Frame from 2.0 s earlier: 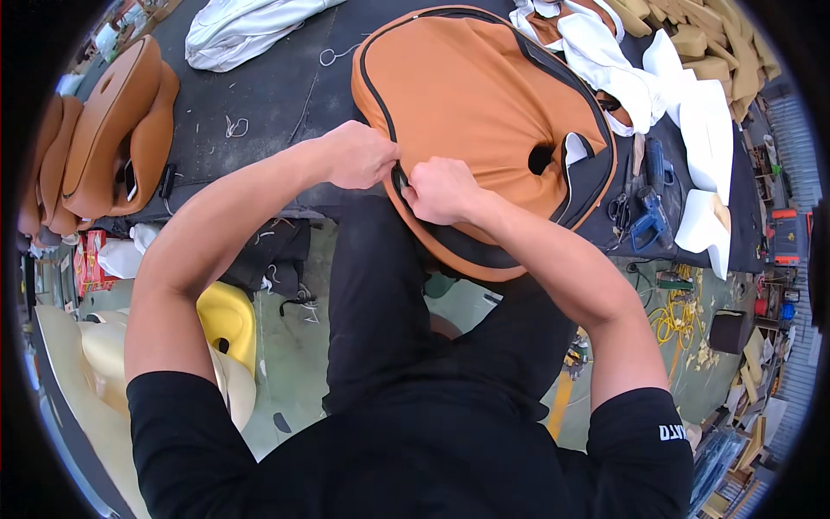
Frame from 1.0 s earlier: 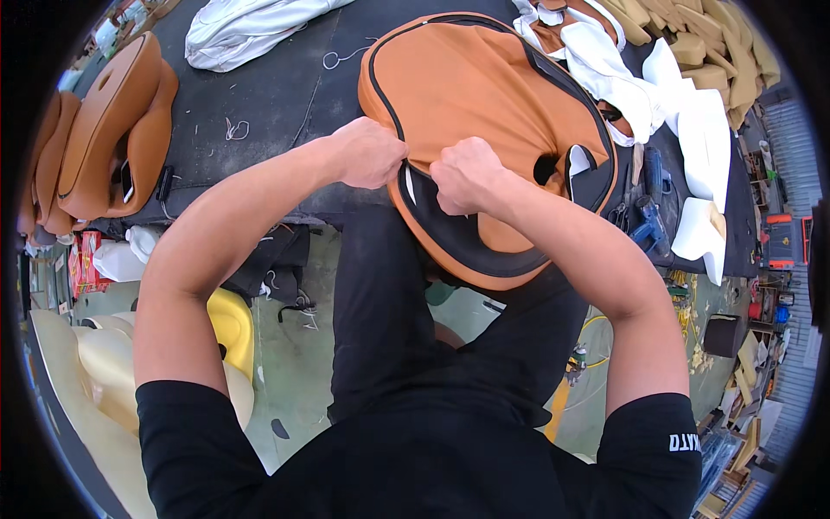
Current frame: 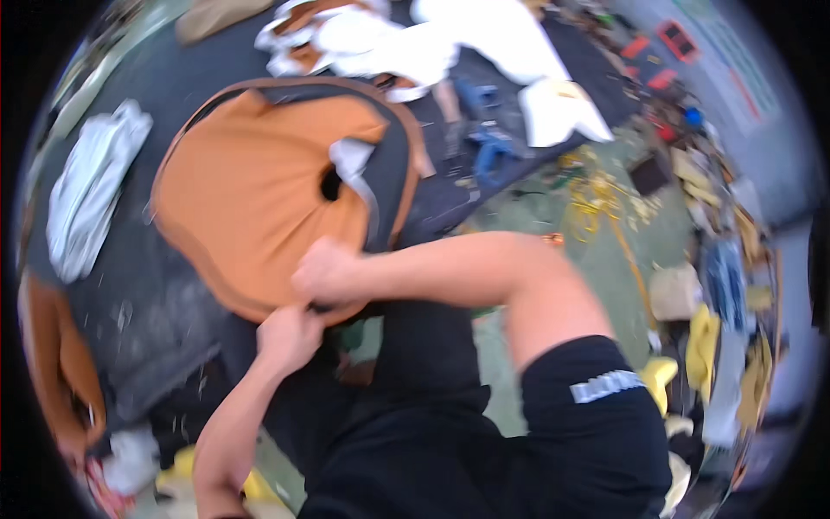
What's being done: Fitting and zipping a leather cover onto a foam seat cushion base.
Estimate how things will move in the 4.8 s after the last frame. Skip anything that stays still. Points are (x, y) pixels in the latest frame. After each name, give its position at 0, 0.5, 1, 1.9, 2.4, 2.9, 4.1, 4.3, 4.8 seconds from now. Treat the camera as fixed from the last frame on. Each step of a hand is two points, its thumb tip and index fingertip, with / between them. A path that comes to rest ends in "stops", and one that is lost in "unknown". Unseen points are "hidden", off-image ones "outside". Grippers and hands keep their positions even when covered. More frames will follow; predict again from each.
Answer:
orange leather-covered seat cushion: (285, 195) (283, 198) (281, 179) (274, 181) (301, 175) (304, 186) (302, 182) (304, 183) (311, 177)
left hand: (314, 317)/(306, 319) (320, 328)/(321, 314) (248, 311)/(231, 303) (312, 277)/(278, 241) (325, 189)/(309, 193) (336, 186)/(331, 187) (359, 252)/(360, 235) (362, 256)/(356, 236) (326, 198)/(327, 196)
right hand: (329, 300)/(328, 290) (364, 273)/(368, 264) (309, 279)/(308, 271) (326, 231)/(353, 231) (351, 223)/(342, 207) (351, 244)/(334, 215) (379, 202)/(402, 206) (386, 214)/(418, 228) (365, 161)/(364, 170)

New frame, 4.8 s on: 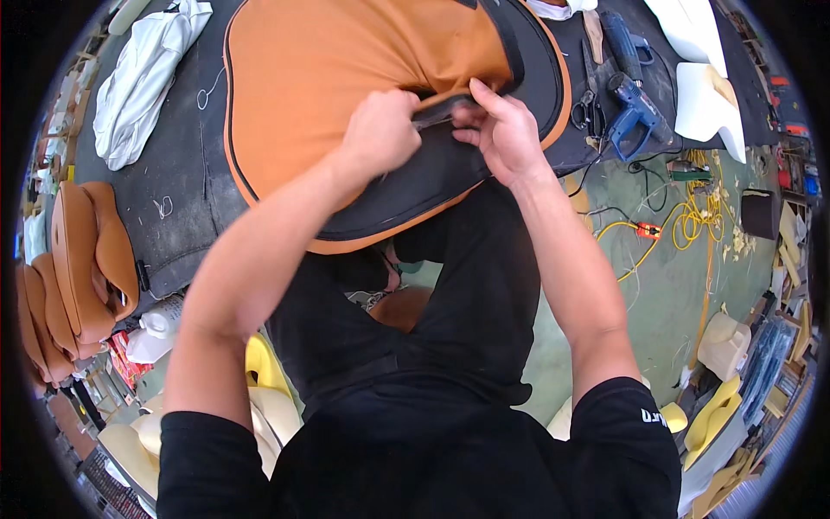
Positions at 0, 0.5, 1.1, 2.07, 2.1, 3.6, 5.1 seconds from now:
orange leather-covered seat cushion: (389, 93) (385, 101) (383, 97) (368, 98) (367, 99) (329, 100) (330, 111)
left hand: (407, 121)/(409, 117) (412, 108)/(405, 100) (434, 184)/(432, 151) (295, 233)/(282, 240) (293, 234)/(283, 242) (326, 211)/(286, 205) (377, 215)/(368, 225)
right hand: (468, 89)/(464, 100) (427, 186)/(411, 147) (462, 131)/(465, 149) (477, 162)/(503, 170) (476, 162)/(502, 170) (358, 191)/(380, 184) (375, 194)/(384, 182)

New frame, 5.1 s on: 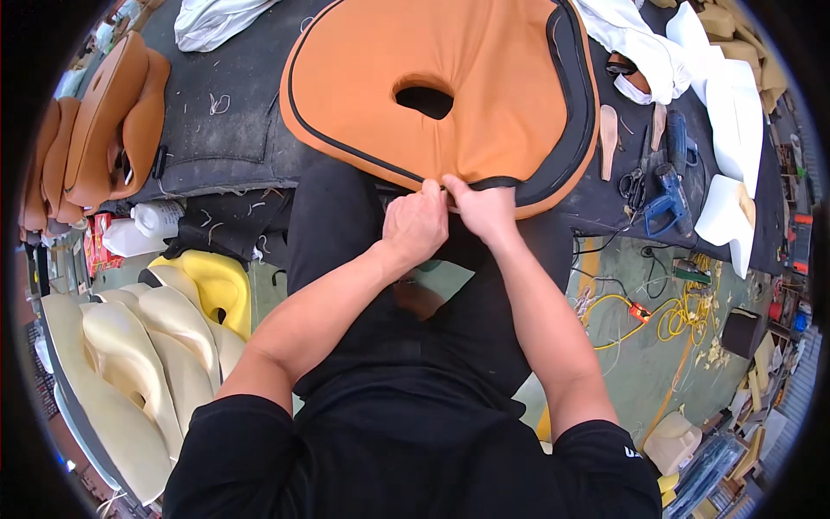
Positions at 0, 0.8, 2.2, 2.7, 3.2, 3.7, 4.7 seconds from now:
orange leather-covered seat cushion: (444, 88) (442, 81) (470, 80) (469, 79) (454, 91) (450, 95) (451, 83)
left hand: (443, 195)/(429, 201) (401, 162)/(397, 190) (469, 151)/(477, 109) (483, 95)/(456, 91) (456, 135)/(457, 125) (464, 149)/(467, 144) (485, 218)/(492, 208)
right hand: (451, 175)/(459, 170) (505, 96)/(505, 99) (541, 111)/(537, 104) (478, 133)/(475, 96) (456, 160)/(449, 141) (484, 170)/(475, 143) (525, 125)/(527, 127)

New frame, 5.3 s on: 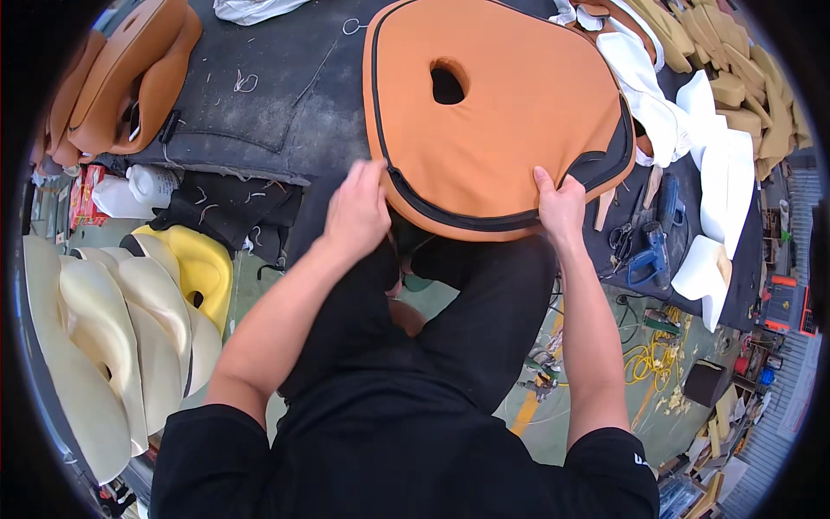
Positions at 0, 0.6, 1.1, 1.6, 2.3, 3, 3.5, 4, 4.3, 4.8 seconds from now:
orange leather-covered seat cushion: (493, 114) (493, 112) (491, 114) (491, 117) (488, 110) (481, 116) (469, 114) (457, 121) (448, 123) (447, 125)
left hand: (381, 189)/(382, 170) (381, 181)/(375, 176) (387, 189)/(374, 186) (510, 238)/(492, 244) (416, 180)/(403, 193) (386, 155)/(369, 178) (382, 145)/(337, 136) (348, 109)/(325, 101) (347, 105)/(330, 96) (341, 99)/(331, 93)
right hand: (540, 167)/(543, 177) (536, 168)/(536, 183) (534, 171)/(536, 184) (532, 170)/(533, 180) (545, 129)/(545, 137) (427, 194)/(436, 195) (441, 136)/(437, 132) (406, 157)/(421, 157) (399, 156)/(435, 152) (412, 129)/(430, 126)

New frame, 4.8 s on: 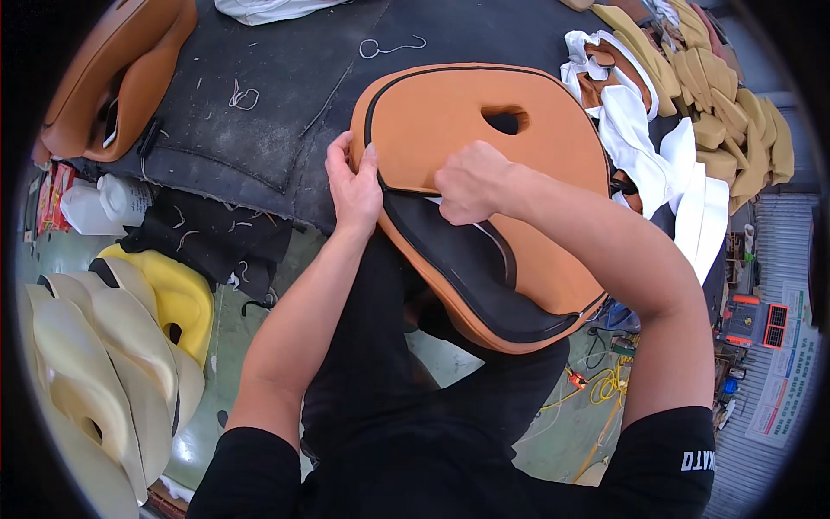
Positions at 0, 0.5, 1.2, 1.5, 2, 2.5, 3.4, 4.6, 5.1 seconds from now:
orange leather-covered seat cushion: (485, 197) (484, 199) (492, 199) (489, 200) (488, 202) (494, 201) (507, 196) stops
left hand: (369, 145)/(353, 133) (378, 145)/(356, 124) (378, 197)/(382, 173) (374, 194)/(372, 183) (382, 208)/(363, 207) (425, 239)/(405, 242) (430, 235)/(417, 235) (439, 257)/(424, 253) (489, 287)/(468, 286)
right hand: (454, 201)/(468, 196) (443, 214)/(459, 214) (433, 241)/(440, 239) (431, 239)/(438, 237) (434, 241)/(438, 240) (483, 255)/(496, 250) (477, 242)/(475, 235) (472, 271)/(475, 268) (525, 293)/(527, 290)

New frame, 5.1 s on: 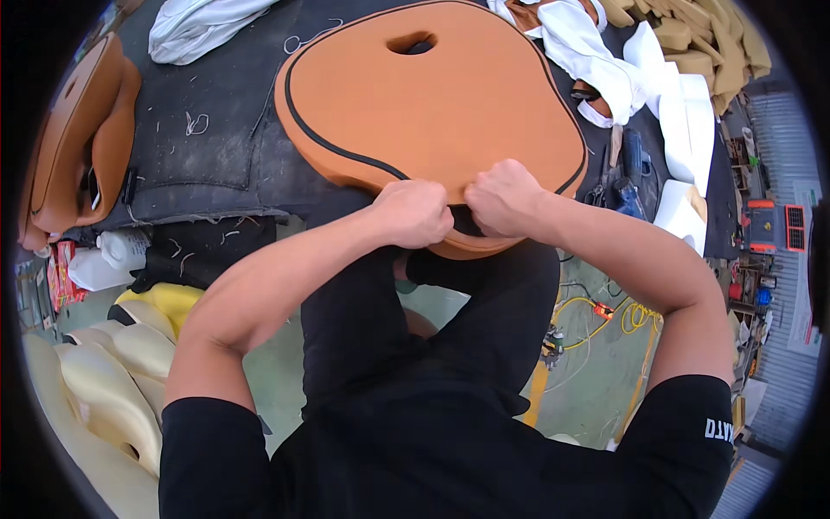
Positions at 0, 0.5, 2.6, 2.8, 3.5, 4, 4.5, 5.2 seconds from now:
orange leather-covered seat cushion: (433, 119) (461, 123) (459, 119) (453, 118) (458, 121) (467, 124) (460, 119) (452, 112)
left hand: (443, 212)/(424, 218) (496, 228)/(472, 249) (471, 253)/(475, 217) (515, 251)/(530, 205) (496, 250)/(519, 219) (440, 233)/(447, 175) (439, 194)/(444, 151) (348, 152)/(294, 137)
right hand: (488, 212)/(490, 208) (533, 257)/(545, 264) (546, 211)/(550, 205) (540, 211)/(544, 202) (553, 199)/(558, 195) (571, 207)/(575, 203) (515, 208)/(537, 181) (413, 199)/(427, 142)

